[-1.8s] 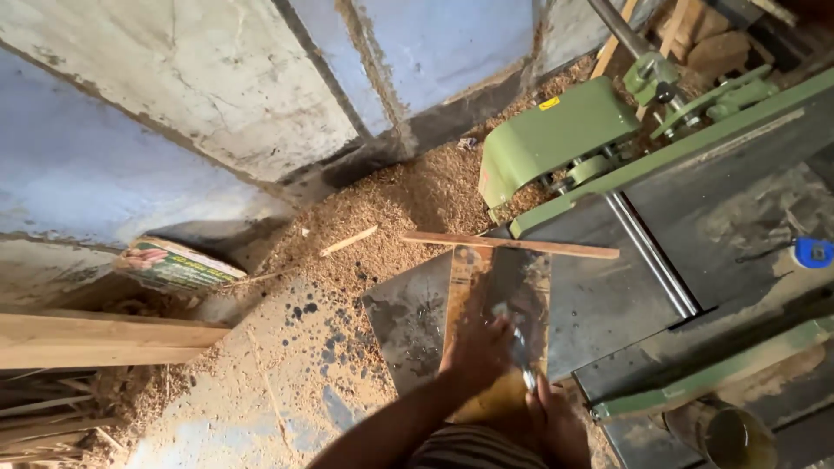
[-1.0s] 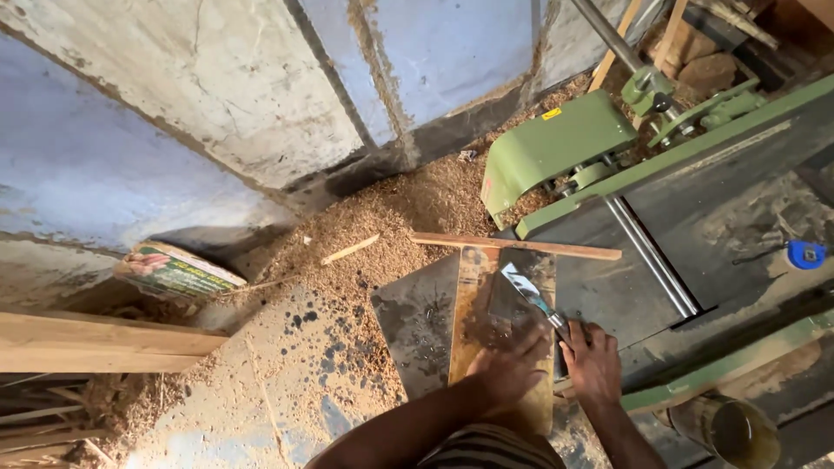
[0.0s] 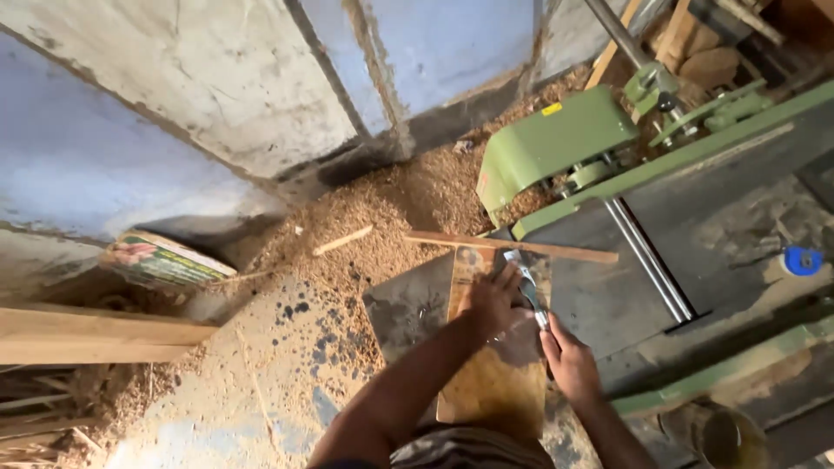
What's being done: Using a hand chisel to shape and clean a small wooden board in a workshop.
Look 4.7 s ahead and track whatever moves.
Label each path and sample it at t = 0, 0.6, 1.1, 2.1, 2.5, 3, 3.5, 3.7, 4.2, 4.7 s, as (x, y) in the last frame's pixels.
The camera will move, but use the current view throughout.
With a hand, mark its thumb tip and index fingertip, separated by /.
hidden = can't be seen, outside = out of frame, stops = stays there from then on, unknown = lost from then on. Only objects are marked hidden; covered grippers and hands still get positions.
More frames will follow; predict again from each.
steel chisel with dark handle: (541, 318) (541, 366) (535, 349) (549, 328) (548, 340) (546, 313) (554, 315) (558, 311) (553, 316) (551, 323)
left hand: (525, 321)/(520, 295) (522, 348)/(518, 312) (514, 332)/(509, 300) (520, 367)/(528, 332) (517, 340)/(507, 296) (515, 318)/(526, 287) (525, 318)/(520, 279) (523, 327)/(514, 286) (515, 336)/(505, 291) (520, 348)/(505, 299)
right hand: (544, 349)/(551, 324) (547, 378)/(552, 355) (542, 368)/(546, 343) (560, 350)/(572, 324) (558, 366)/(565, 340) (557, 337)/(562, 314) (574, 347)/(577, 315) (570, 336)/(575, 309) (571, 335)/(571, 314) (574, 337)/(568, 320)

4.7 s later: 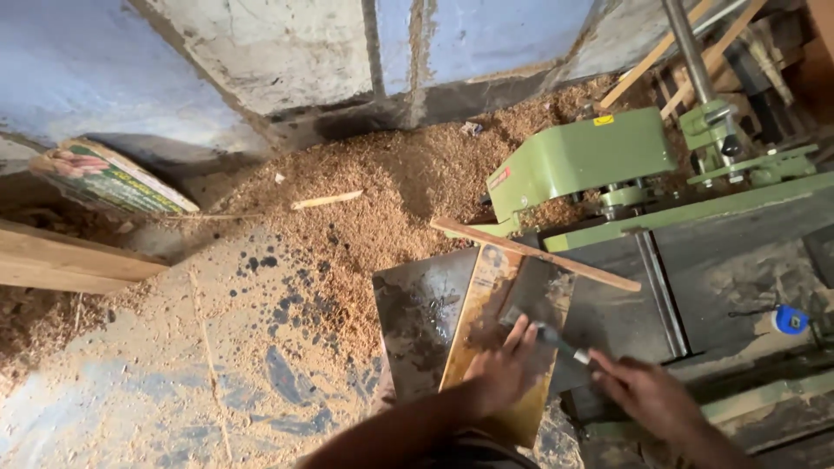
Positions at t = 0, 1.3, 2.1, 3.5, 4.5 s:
steel chisel with dark handle: (579, 354) (587, 330) (619, 300) (583, 346) (606, 327)
left hand: (542, 373)/(534, 319) (557, 359)/(544, 317) (587, 319)/(575, 274) (550, 334)/(546, 301) (568, 347)/(558, 299)
right hand: (602, 373)/(592, 353) (617, 342)/(600, 317) (637, 319)/(635, 295) (591, 367)/(602, 343) (626, 352)/(625, 326)

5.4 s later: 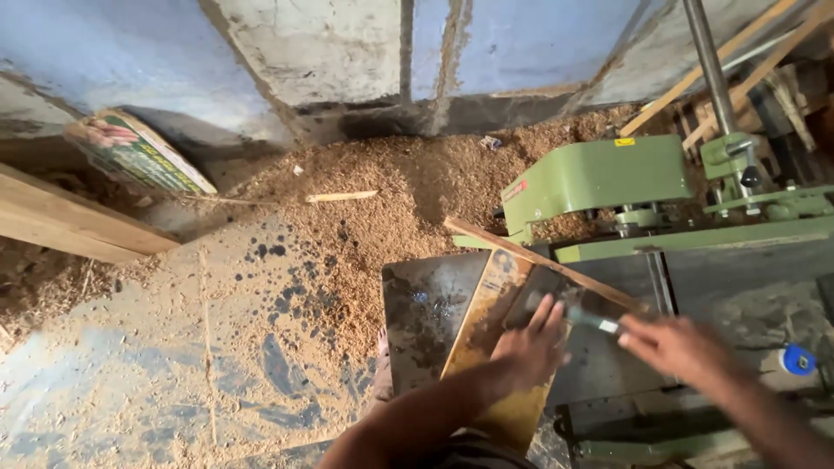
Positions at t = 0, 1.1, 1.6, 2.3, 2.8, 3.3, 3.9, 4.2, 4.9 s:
steel chisel with dark handle: (605, 324) (604, 304) (608, 310) (578, 342) (582, 335) (599, 318) (599, 338) (585, 340) (610, 298)
left hand: (565, 358)/(557, 307) (566, 336)/(556, 286) (571, 327)/(565, 279) (533, 349)/(538, 314) (533, 341)/(533, 304) (562, 325)/(561, 286) (554, 342)/(557, 301) (543, 360)/(538, 309) (569, 333)/(561, 285)
right hand: (625, 340)/(622, 321) (624, 323)/(628, 308) (622, 325)/(627, 307) (579, 368)/(597, 346) (589, 360)/(601, 338) (608, 343)/(619, 319) (616, 366)/(614, 329) (610, 361)/(601, 334) (631, 317)/(624, 292)

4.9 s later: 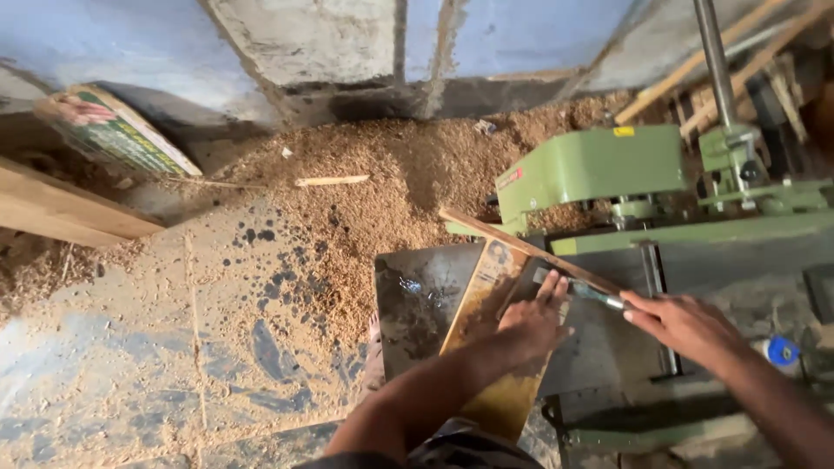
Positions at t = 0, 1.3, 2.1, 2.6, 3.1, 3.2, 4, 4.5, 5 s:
steel chisel with dark handle: (611, 301) (611, 305) (585, 338) (594, 333) (595, 330) (606, 308) (586, 342) (594, 329) (584, 324)
left hand: (569, 335)/(562, 287) (568, 333)/(560, 281) (545, 365)/(540, 318) (552, 361)/(548, 311) (550, 349)/(550, 305) (562, 332)/(558, 280) (545, 341)/(550, 310) (553, 326)/(554, 290) (537, 309)/(539, 302)
right hand: (631, 321)/(624, 296) (627, 330)/(623, 309) (607, 355)/(601, 331) (615, 351)/(610, 327) (612, 349)/(607, 328) (621, 331)/(618, 307) (580, 360)/(599, 344) (592, 351)/(605, 329) (585, 345)/(602, 326)

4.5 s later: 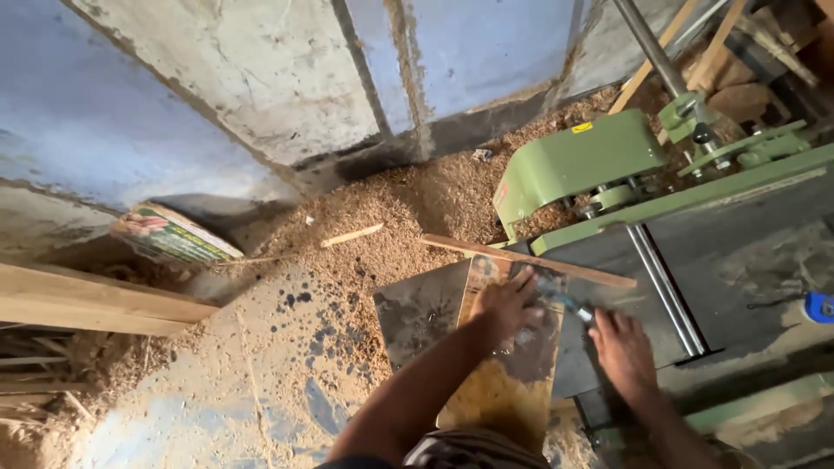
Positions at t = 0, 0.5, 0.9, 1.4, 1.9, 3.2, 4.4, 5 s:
steel chisel with dark handle: (582, 314) (574, 312) (567, 377) (557, 416) (556, 419) (570, 367) (579, 324) (580, 341)
left hand: (538, 319)/(535, 284) (524, 307)/(527, 300) (521, 327)/(507, 285) (520, 376)/(523, 323) (525, 378)/(524, 339) (524, 359)/(523, 318) (535, 323)/(532, 284) (542, 353)/(542, 307)
right hand: (590, 337)/(597, 313) (580, 332)/(591, 310) (587, 395)/(578, 375) (579, 447)/(568, 414) (577, 455)/(565, 417) (580, 373)/(583, 362) (585, 339)/(586, 315) (598, 351)/(586, 356)

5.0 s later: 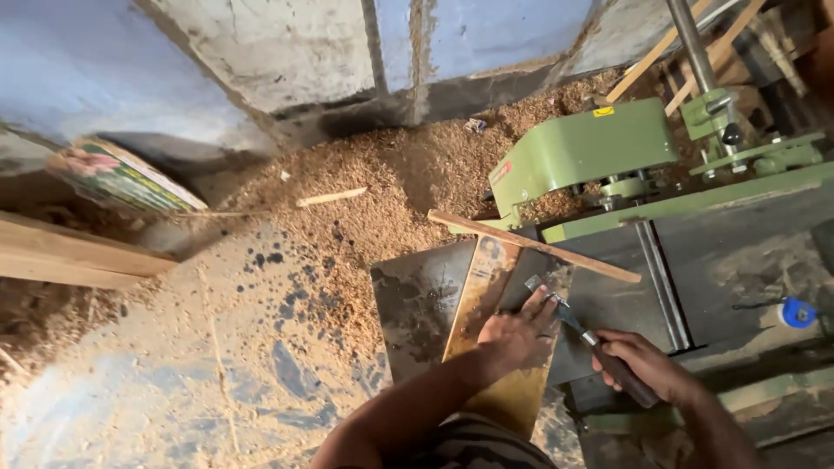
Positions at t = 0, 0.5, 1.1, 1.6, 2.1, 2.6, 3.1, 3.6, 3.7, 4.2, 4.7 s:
steel chisel with dark handle: (588, 336) (584, 347) (601, 313) (604, 302) (597, 320) (588, 341) (580, 351) (578, 343) (591, 315) stops
left hand: (551, 347)/(553, 300) (543, 362)/(538, 314) (562, 342)/(554, 303) (563, 334)/(550, 283) (559, 343)/(548, 292) (552, 348)/(549, 307) (546, 352)/(549, 316) (530, 358)/(534, 308) (544, 321)/(547, 276) (552, 317)/(551, 273) (539, 315)/(555, 276)
right hand: (604, 346)/(589, 350) (610, 372)/(605, 342) (621, 335)/(619, 313) (627, 330)/(625, 307) (619, 338)/(617, 312) (613, 357)/(610, 332) (602, 363)/(603, 337) (598, 362)/(600, 341) (608, 338)/(611, 317) (615, 334)/(618, 314) (607, 335)/(612, 318)

